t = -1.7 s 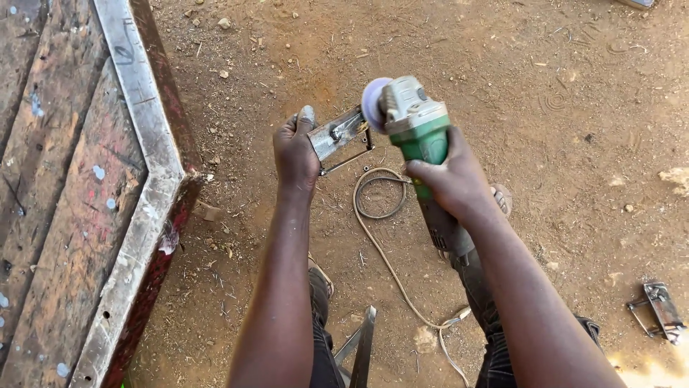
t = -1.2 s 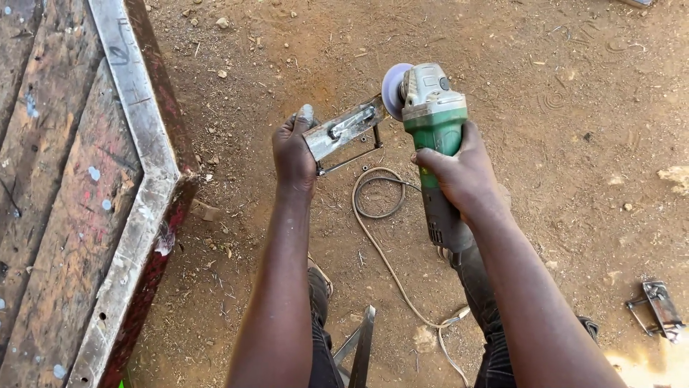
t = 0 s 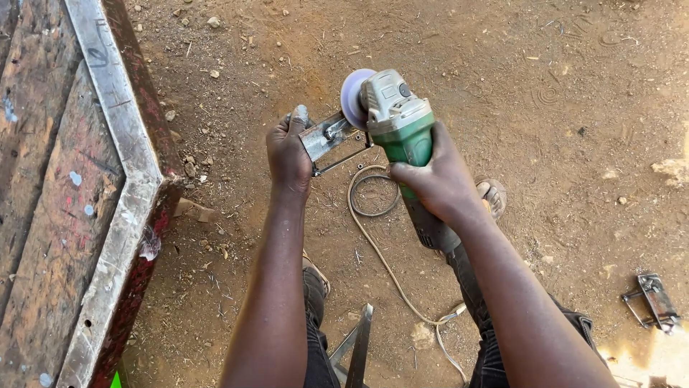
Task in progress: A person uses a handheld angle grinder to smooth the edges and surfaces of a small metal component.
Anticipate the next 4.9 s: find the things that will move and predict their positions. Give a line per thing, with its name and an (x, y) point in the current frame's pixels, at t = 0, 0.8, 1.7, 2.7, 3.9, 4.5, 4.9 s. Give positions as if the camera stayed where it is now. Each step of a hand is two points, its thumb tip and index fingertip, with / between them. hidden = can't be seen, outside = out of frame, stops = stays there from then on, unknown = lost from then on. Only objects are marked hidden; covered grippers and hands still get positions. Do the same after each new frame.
green angle grinder: (405, 142) (394, 154) (405, 148) (437, 127) (383, 162) (388, 165) (394, 167)
steel bracket with welded rods: (333, 138) (317, 141) (321, 132) (312, 104) (302, 121) (303, 125) (281, 122)
left hand: (301, 108)/(309, 125) (294, 111)/(311, 129) (285, 112)/(302, 123) (304, 116)/(307, 93) (251, 112)/(276, 107) (235, 101)/(271, 104) (238, 100)/(271, 88)
right hand: (392, 171)/(413, 132) (386, 185)/(403, 143) (388, 173)/(410, 145) (414, 143)/(439, 125) (368, 190)/(391, 145) (373, 193)/(392, 146) (386, 199)/(400, 153)

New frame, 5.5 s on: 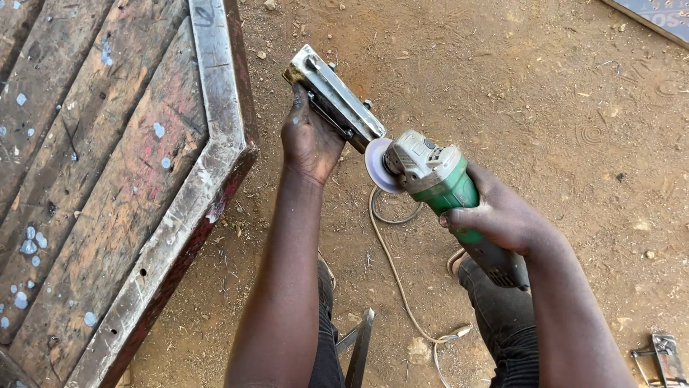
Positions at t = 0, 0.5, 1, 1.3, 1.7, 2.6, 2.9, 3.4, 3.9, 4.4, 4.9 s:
green angle grinder: (447, 192) (445, 191) (454, 170) (448, 165) (445, 171) (485, 151) (488, 154) (489, 154) (516, 148) (496, 157) (485, 149)
steel bracket with welded rods: (335, 99) (349, 91) (327, 101) (329, 107) (336, 110) (389, 131) (407, 129) (395, 129) (324, 205) hidden hidden
left hand: (301, 92)/(326, 79) (326, 87)/(352, 77) (307, 95)/(306, 95) (315, 95)/(304, 107) (326, 102)/(317, 107) (383, 110)/(384, 121) (397, 146)/(398, 141) (396, 125)/(395, 120) (310, 185)/(317, 189) outside (15, 209)/outside
right hand: (443, 218)/(439, 183) (436, 211)/(431, 175) (439, 196)/(459, 163) (430, 196)/(462, 154) (434, 199)/(462, 158) (460, 172)/(501, 144) (464, 170)/(502, 144) (466, 167)/(504, 148) (492, 157)/(526, 142) (476, 154)/(497, 148) (465, 150)/(490, 139)

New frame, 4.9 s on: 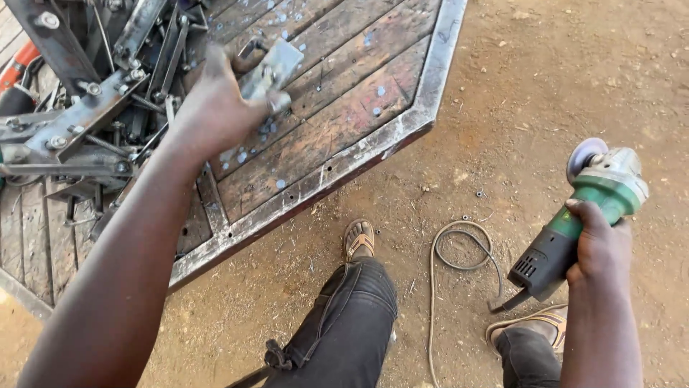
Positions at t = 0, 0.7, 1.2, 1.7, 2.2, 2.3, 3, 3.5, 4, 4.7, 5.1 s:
green angle grinder: (590, 210) (615, 216) (593, 213) (554, 212) (557, 217) (563, 214) (567, 216) (539, 214) (534, 216) (529, 228) (517, 240)
steel bracket with welded rods: (266, 78) (489, 212) (475, 179) (476, 193) (474, 196) (476, 199) (478, 190) (464, 186) (463, 173) (454, 144) (458, 144)
left hand: (282, 98)/(230, 59) (507, 179)/(501, 194) (487, 147)/(489, 162) (481, 168)/(484, 173) (487, 167)/(488, 173) (492, 168)/(492, 175) (485, 164)/(485, 172) (462, 160)/(462, 166) (461, 153)/(465, 160) (450, 126)/(457, 125) (452, 121)/(458, 122)
right hand: (571, 203)/(596, 205) (595, 204)/(619, 214) (566, 211)/(594, 215) (530, 222)/(562, 207) (531, 226)/(572, 205) (533, 224)/(574, 205) (538, 222)/(575, 206) (515, 228)/(550, 203) (512, 236)/(543, 208) (518, 251)/(528, 223) (510, 257)/(516, 227)

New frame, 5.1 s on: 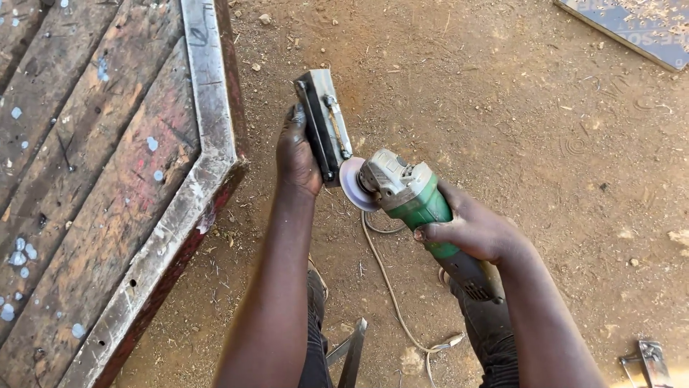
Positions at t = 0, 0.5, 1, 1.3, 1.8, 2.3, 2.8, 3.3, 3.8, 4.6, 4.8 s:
green angle grinder: (421, 210) (424, 215) (425, 215) (433, 206) (437, 194) (459, 175) (458, 171) (445, 184) (438, 192) (443, 183) (435, 182)
steel bracket with welded rods: (325, 127) (333, 126) (328, 126) (331, 132) (344, 140) (369, 160) (372, 154) (364, 148) (350, 141) (320, 128) (327, 128)
left hand: (303, 108)/(310, 107) (313, 105)/(319, 104) (307, 107)/(311, 104) (314, 112)/(319, 105) (334, 115)/(342, 110) (366, 137)/(368, 142) (366, 136)/(367, 139) (351, 132)/(360, 129) (339, 120)/(348, 115) (301, 111)/(304, 115) (317, 104)/(314, 110)
right hand: (419, 236)/(416, 193) (420, 242)/(411, 199) (421, 240)/(412, 200) (427, 234)/(420, 192) (432, 222)/(434, 183) (440, 198)/(465, 162) (439, 197)/(468, 161) (427, 208)/(447, 164) (430, 221)/(442, 178) (427, 209)/(451, 167) (421, 210)/(448, 165)

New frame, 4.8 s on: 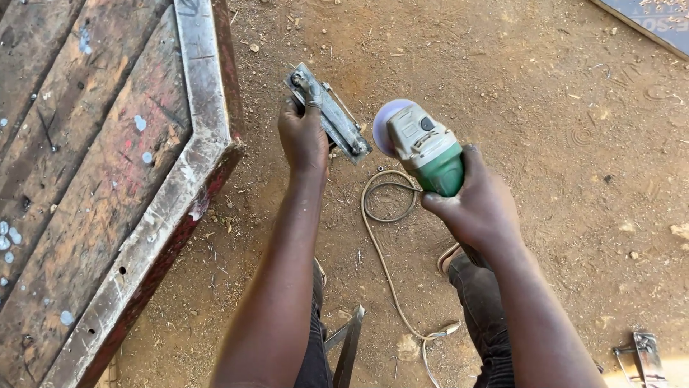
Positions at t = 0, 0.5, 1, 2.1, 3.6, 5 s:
green angle grinder: (439, 170) (420, 187) (427, 182) (432, 168) (471, 155) (512, 142)
steel bracket with welded rods: (328, 112) (321, 111) (322, 112) (358, 119) (392, 141) (364, 67)
left hand: (318, 86)/(315, 92) (307, 92)/(305, 95) (306, 93)/(306, 96) (345, 91)/(355, 94) (396, 126)/(384, 150) (340, 93)/(347, 94)
right hand: (424, 199)/(454, 153) (406, 217)/(433, 179) (414, 216)/(439, 172) (418, 198)/(447, 162) (451, 183)/(489, 152) (485, 160)/(526, 141)

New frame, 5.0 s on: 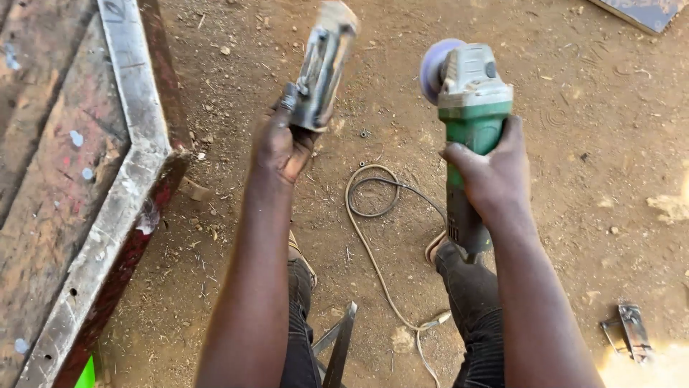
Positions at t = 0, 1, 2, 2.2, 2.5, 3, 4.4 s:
green angle grinder: (474, 131) (432, 146) (413, 151) (420, 148) (425, 144) (403, 164) (432, 148)
steel bracket with welded rods: (323, 67) (318, 105) (348, 124) (359, 130) (367, 134) (316, 109) (355, 136)
left hand: (302, 95)/(309, 96) (318, 101)/(311, 94) (328, 106)/(328, 108) (333, 114)/(341, 109) (341, 105)/(358, 102) (302, 96)/(303, 88) (341, 122)/(358, 115)
right hand: (449, 152)/(488, 130) (410, 172)/(446, 142) (396, 179)/(429, 144) (401, 175)/(435, 141) (406, 171)/(441, 141) (389, 194)/(420, 156) (410, 171)/(443, 141)

